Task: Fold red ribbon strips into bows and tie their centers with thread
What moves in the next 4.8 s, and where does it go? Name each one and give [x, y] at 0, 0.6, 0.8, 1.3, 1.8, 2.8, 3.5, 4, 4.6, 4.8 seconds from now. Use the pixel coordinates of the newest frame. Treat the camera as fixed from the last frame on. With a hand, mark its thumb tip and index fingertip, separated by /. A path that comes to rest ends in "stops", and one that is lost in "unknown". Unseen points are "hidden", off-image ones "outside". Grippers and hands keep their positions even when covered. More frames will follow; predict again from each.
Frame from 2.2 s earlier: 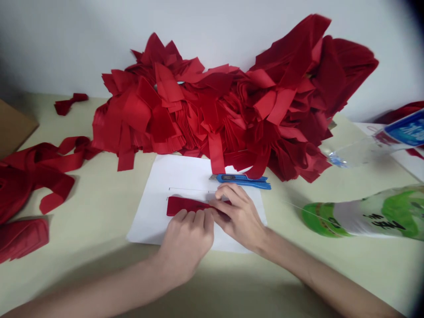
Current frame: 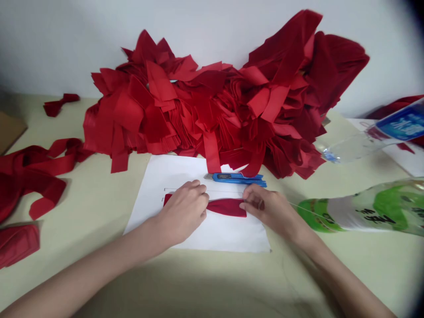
red ribbon bow: [207, 205] [207, 207] [205, 207] [205, 205] [204, 205] [206, 202] [206, 206] [210, 210] [210, 220] [209, 223]
thin white thread: [292, 204] [292, 204] [292, 204] [292, 204] [292, 204] [292, 204] [292, 204] [273, 216] [245, 233] [235, 240]
left hand: [202, 202]/[201, 212] [202, 205]/[202, 210] [201, 205]/[199, 211] [198, 204]/[198, 212] [208, 247]/[218, 244] [207, 204]/[205, 208] [205, 199]/[202, 213] [208, 204]/[212, 208] [210, 213]/[214, 217] [211, 218]/[217, 220]
right hand: [242, 204]/[244, 201] [212, 209]/[208, 208] [211, 208]/[206, 207] [209, 205]/[205, 208] [209, 204]/[204, 205] [210, 204]/[209, 203] [221, 199]/[221, 193] [269, 203]/[266, 210] [245, 266]/[236, 278] [244, 238]/[227, 232]

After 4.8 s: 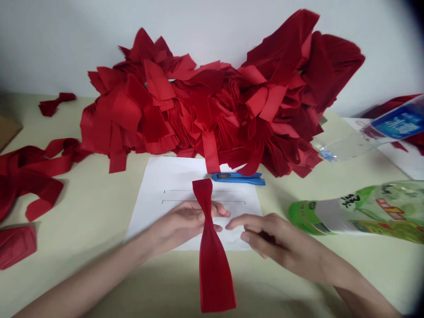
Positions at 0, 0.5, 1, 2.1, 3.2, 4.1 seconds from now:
red ribbon bow: [209, 222] [212, 242] [205, 223] [201, 233] [203, 226] [204, 226]
thin white thread: [235, 238] [233, 203] hidden [236, 201] [217, 210] [214, 208]
left hand: [211, 218]/[217, 219] [214, 235]/[215, 243] [207, 218]/[208, 227] [200, 231]/[198, 236] [203, 219]/[208, 226] [205, 224]/[210, 225]
right hand: [244, 236]/[227, 231] [243, 204]/[227, 184] [279, 186]/[269, 184] [248, 189]/[238, 190] [221, 207]/[226, 220] [210, 209]/[206, 220]

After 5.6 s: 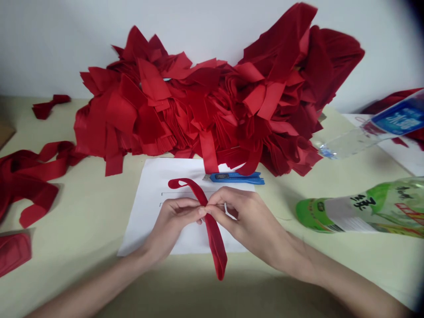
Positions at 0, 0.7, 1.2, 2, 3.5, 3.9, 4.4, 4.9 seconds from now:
red ribbon bow: [207, 212] [210, 216] [211, 215] [205, 214] [240, 297] [209, 249] [209, 219] [211, 232]
thin white thread: [206, 208] [210, 212] [210, 213] [210, 209] [225, 293] [286, 222] [215, 217] [215, 229]
left hand: [207, 208]/[208, 216] [211, 212]/[211, 219] [213, 216]/[213, 219] [205, 211]/[211, 211] outside/[234, 315] [215, 242]/[210, 238] [211, 216]/[215, 219] [209, 228]/[216, 233]
right hand: [210, 207]/[209, 213] [216, 209]/[212, 217] [217, 209]/[216, 220] [213, 202]/[218, 217] [216, 284]/[216, 282] [226, 241]/[218, 244] [221, 207]/[223, 221] [216, 221]/[219, 226]

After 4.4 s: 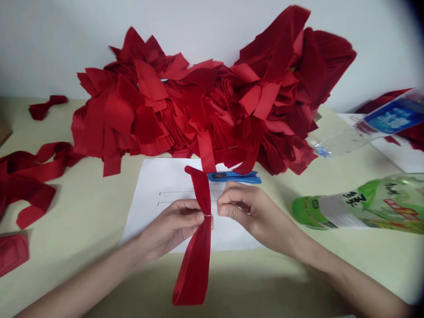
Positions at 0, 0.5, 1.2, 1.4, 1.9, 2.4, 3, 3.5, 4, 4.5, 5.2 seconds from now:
red ribbon bow: [206, 217] [208, 230] [219, 256] [211, 231] [207, 218] [218, 258] [206, 219] [207, 215] [209, 216] [208, 209] [205, 206]
thin white thread: [213, 216] [212, 227] [223, 253] [211, 227] [212, 217] [217, 254] [207, 219] [211, 214] [211, 215] [210, 208] [208, 204]
left hand: [209, 215]/[212, 217] [206, 225]/[213, 231] [227, 256]/[224, 260] [216, 226]/[211, 233] [207, 215]/[211, 220] [219, 254]/[220, 259] [210, 217]/[210, 221] [208, 211]/[214, 217] [209, 214]/[210, 212] [207, 208]/[210, 210] [210, 207]/[208, 206]
right hand: [218, 206]/[220, 219] [213, 219]/[216, 224] [216, 241]/[216, 251] [229, 230]/[219, 228] [218, 208]/[225, 219] [215, 230]/[214, 238] [222, 231]/[216, 224] [214, 209]/[217, 217] [210, 212]/[214, 214] [210, 205]/[210, 209] [214, 200]/[216, 205]

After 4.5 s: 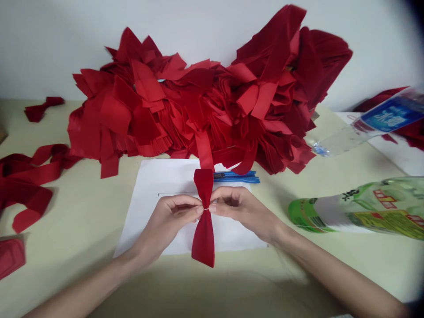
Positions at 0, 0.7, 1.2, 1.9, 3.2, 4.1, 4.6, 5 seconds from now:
red ribbon bow: [206, 209] [202, 207] [202, 207] [201, 208] [201, 206] [201, 205] [199, 203] [207, 216]
left hand: [205, 208]/[208, 211] [207, 208]/[206, 206] [207, 207]/[207, 205] [206, 209]/[206, 206] [205, 205]/[205, 205] [203, 203]/[207, 206] [202, 201]/[205, 206] [208, 214]/[217, 216]
right hand: [208, 206]/[208, 210] [211, 200]/[214, 205] [212, 201]/[206, 207] [211, 203]/[207, 210] [210, 201]/[207, 204] [210, 205]/[205, 205] [210, 202]/[208, 207] [213, 208]/[215, 218]

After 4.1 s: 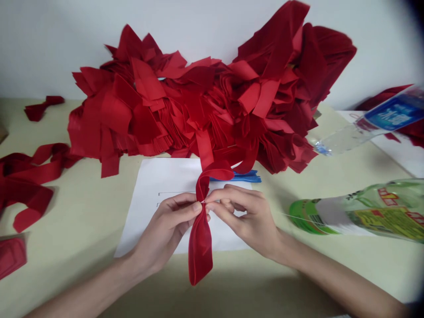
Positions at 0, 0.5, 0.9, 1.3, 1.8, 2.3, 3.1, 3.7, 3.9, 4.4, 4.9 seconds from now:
red ribbon bow: [202, 205] [200, 203] [208, 216] [213, 225] [197, 202] [204, 206] [204, 203] [198, 196] [198, 196] [214, 248] [202, 200]
green-label plastic bottle with thread wound on it: [359, 211] [359, 211] [359, 211] [359, 211] [359, 211] [353, 220] stops
thin white thread: [205, 203] [205, 201] [210, 215] [205, 222] [202, 206] [207, 207] [207, 204] [204, 202] [203, 201] [214, 245] [206, 202]
left hand: [204, 203]/[208, 206] [203, 200]/[207, 206] [209, 214]/[218, 215] [204, 229]/[213, 221] [196, 212]/[191, 207] [205, 204]/[174, 201] [204, 199]/[181, 201] [194, 200]/[171, 208] [197, 197]/[170, 203] [213, 250]/[197, 222] [204, 198]/[182, 199]
right hand: [211, 204]/[206, 205] [211, 202]/[210, 207] [215, 207]/[216, 218] [211, 217]/[213, 224] [213, 215]/[204, 216] [211, 211]/[208, 218] [212, 203]/[212, 213] [212, 207]/[211, 214] [209, 205]/[208, 212] [215, 235]/[213, 236] [213, 204]/[211, 212]

